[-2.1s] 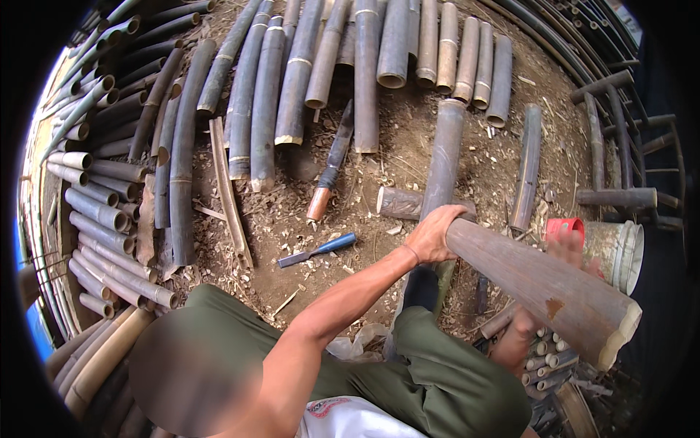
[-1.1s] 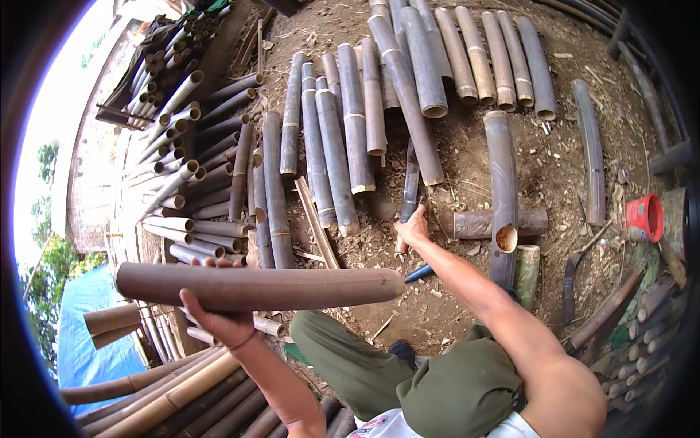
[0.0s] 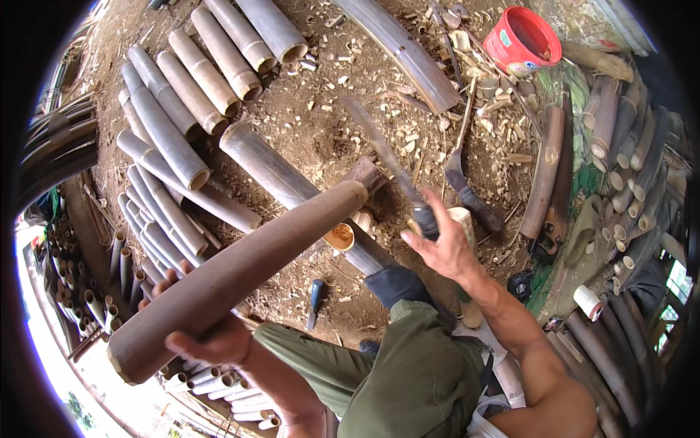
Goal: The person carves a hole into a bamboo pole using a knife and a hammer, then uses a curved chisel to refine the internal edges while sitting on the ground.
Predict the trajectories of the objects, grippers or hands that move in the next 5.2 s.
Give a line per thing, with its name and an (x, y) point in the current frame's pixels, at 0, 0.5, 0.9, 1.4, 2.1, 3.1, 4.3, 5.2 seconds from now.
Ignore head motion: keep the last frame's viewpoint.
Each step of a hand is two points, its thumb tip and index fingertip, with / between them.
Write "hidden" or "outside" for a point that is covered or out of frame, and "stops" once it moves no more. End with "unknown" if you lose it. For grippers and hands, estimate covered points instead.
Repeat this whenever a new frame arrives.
brown bamboo tube: (235, 276) (239, 274) (235, 280) (243, 277) (240, 278) (239, 261) (236, 282) (246, 284)
machete with wooden handle: (396, 170) (342, 157) (341, 141) (367, 179) (353, 177) (369, 181) (367, 131) (355, 133)
left hand: (173, 334)/(146, 293) (147, 329)/(138, 289) (153, 330)/(133, 293) (166, 345)/(134, 302) (159, 376)/(107, 323) (143, 330)/(132, 276) (192, 396)/(116, 336) (215, 399)/(137, 340)
right hand: (412, 229)/(422, 200) (377, 218)/(388, 197) (375, 217)/(387, 196) (380, 216)/(392, 209) (382, 219)/(392, 207) (381, 217)/(392, 207) (379, 213)/(391, 194) (378, 217)/(387, 199)

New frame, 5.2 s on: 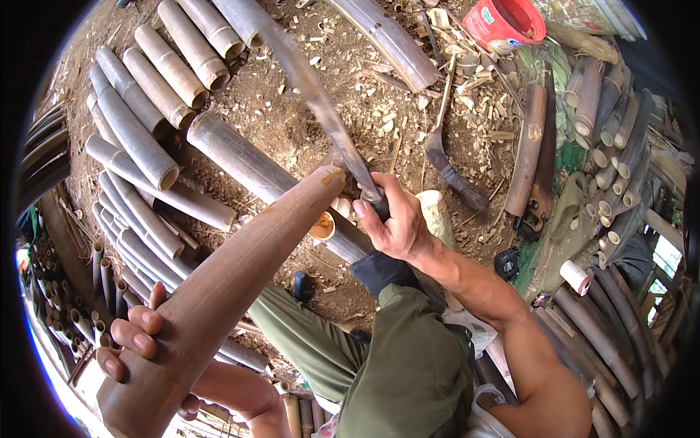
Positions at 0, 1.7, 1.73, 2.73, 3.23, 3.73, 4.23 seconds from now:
brown bamboo tube: (222, 290) (202, 268) (201, 272) (197, 251) (203, 275) (211, 283) (204, 264)
machete with wooden handle: (328, 115) (347, 164) (345, 161) (344, 172) (345, 166) (342, 158) (352, 173)
left hand: (209, 419)/(119, 368) (146, 348)/(84, 302) (147, 350)/(84, 303) (117, 350)/(90, 281) (160, 363)/(90, 309) (195, 396)/(109, 336) (122, 351)/(94, 285)
right hand: (358, 203)/(367, 183) (356, 191)/(367, 182) (359, 189)/(370, 181) (359, 208)/(369, 196) (357, 198)/(369, 189) (362, 200)/(373, 191) (365, 206)/(377, 195)

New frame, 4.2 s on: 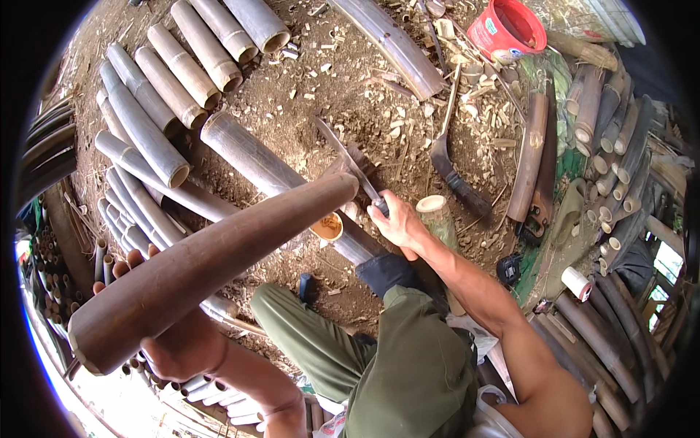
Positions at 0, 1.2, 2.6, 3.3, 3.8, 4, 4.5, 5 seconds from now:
brown bamboo tube: (213, 261) (223, 279) (186, 352) (208, 321) (250, 385) (335, 409) (333, 368) (336, 377)
machete with wooden handle: (359, 175) (351, 164) (329, 97) stops
green bamboo mallet: (440, 227) (440, 227) (440, 227) (440, 227) (440, 227) (542, 237) hidden hidden
left hand: (128, 342)/(101, 278) (187, 399)/(109, 336) (133, 372)/(124, 334) (214, 340)/(151, 275) (333, 431)/(133, 393) (409, 419)/outside (427, 412)/outside (424, 418)/outside
right hand: (369, 210)/(380, 200) (366, 205)/(376, 194) (381, 160)/(391, 122) (449, 250)/(470, 219) (463, 281)/(494, 223) (507, 337)/(553, 254) unknown

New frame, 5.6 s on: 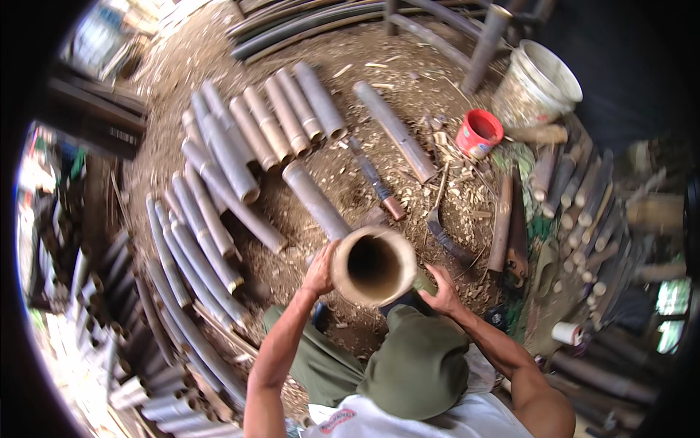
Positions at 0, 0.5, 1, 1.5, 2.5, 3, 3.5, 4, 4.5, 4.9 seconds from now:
brown bamboo tube: (372, 266) (348, 296) (233, 202) (246, 215) stops
green bamboo mallet: (422, 285) (396, 263) stops
curved carving knife with dark handle: (446, 239) (446, 239) (456, 241) (466, 243) (364, 238) (365, 213) (395, 261) (395, 256) (386, 285) (378, 282)
left hand: (348, 274)/(341, 245) (353, 268)/(348, 240) (284, 253)/(276, 256) (298, 244)/(273, 241) (358, 237)/(371, 237) (344, 251)/(356, 237) (384, 258)/(400, 252) (384, 254)/(399, 247) (378, 274)/(391, 285) (371, 266)/(378, 287)
right hand: (422, 293)/(430, 265) (348, 346)/(341, 311) (427, 228)/(438, 206) (458, 248)/(457, 231) (373, 239)/(376, 240) (360, 243)/(362, 243) (404, 263)/(398, 253) (403, 260)/(395, 249) (385, 289)/(380, 274) (383, 291)/(376, 269)

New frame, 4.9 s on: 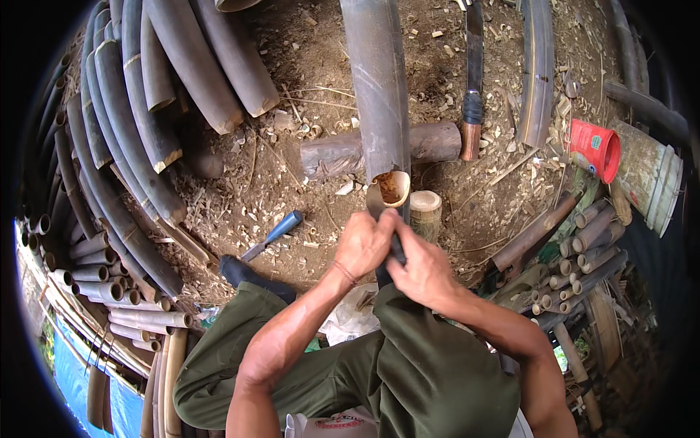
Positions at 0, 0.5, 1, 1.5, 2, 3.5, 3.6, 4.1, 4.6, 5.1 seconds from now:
curved carving knife with dark handle: (392, 239) (435, 143) (368, 249) (374, 196) (336, 225) (360, 249) (362, 248) (405, 251) (367, 195) (383, 250)
left hand: (393, 209)/(383, 237) (373, 179)/(413, 171) (353, 286)/(340, 259) (337, 204)/(336, 191) (303, 230)/(307, 213) (322, 263)/(325, 252) (328, 277)/(328, 256) (412, 284)/(395, 257) (328, 189)/(322, 188) (391, 301)/(343, 281)
right hand: (392, 258)/(398, 216) (409, 190)/(415, 183) (368, 231)/(363, 246) (404, 185)/(379, 179) (376, 217)/(347, 222) (379, 234)/(363, 232) (377, 232)/(364, 234) (404, 234)/(401, 237) (396, 186)/(372, 177) (390, 253)/(374, 234)

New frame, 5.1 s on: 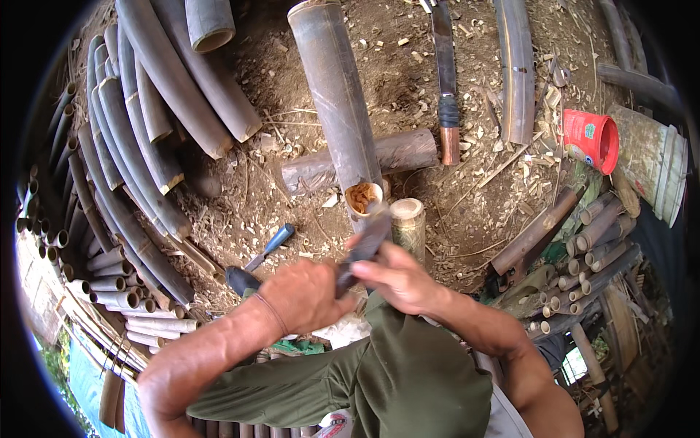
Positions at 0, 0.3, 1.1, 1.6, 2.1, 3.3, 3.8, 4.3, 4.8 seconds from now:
curved carving knife with dark handle: (355, 261) (415, 234) (379, 256) (408, 207) (404, 219) (440, 191) (450, 178) (393, 275) (408, 252)
left hand: (363, 308)/(323, 290) (395, 244)/(421, 245) (371, 233)/(361, 252) (389, 196)/(414, 225) (425, 263)/(415, 236) (391, 214)/(362, 186) (386, 215)/(367, 184) (383, 221)/(368, 184) (394, 207)/(366, 185)
right hand: (359, 263)/(346, 245) (434, 255)/(426, 224) (368, 262)/(375, 247) (416, 211)/(412, 198) (403, 227)/(419, 214) (418, 189)/(428, 172) (460, 148)/(454, 154) (384, 301)/(379, 291) (403, 270)/(398, 263)

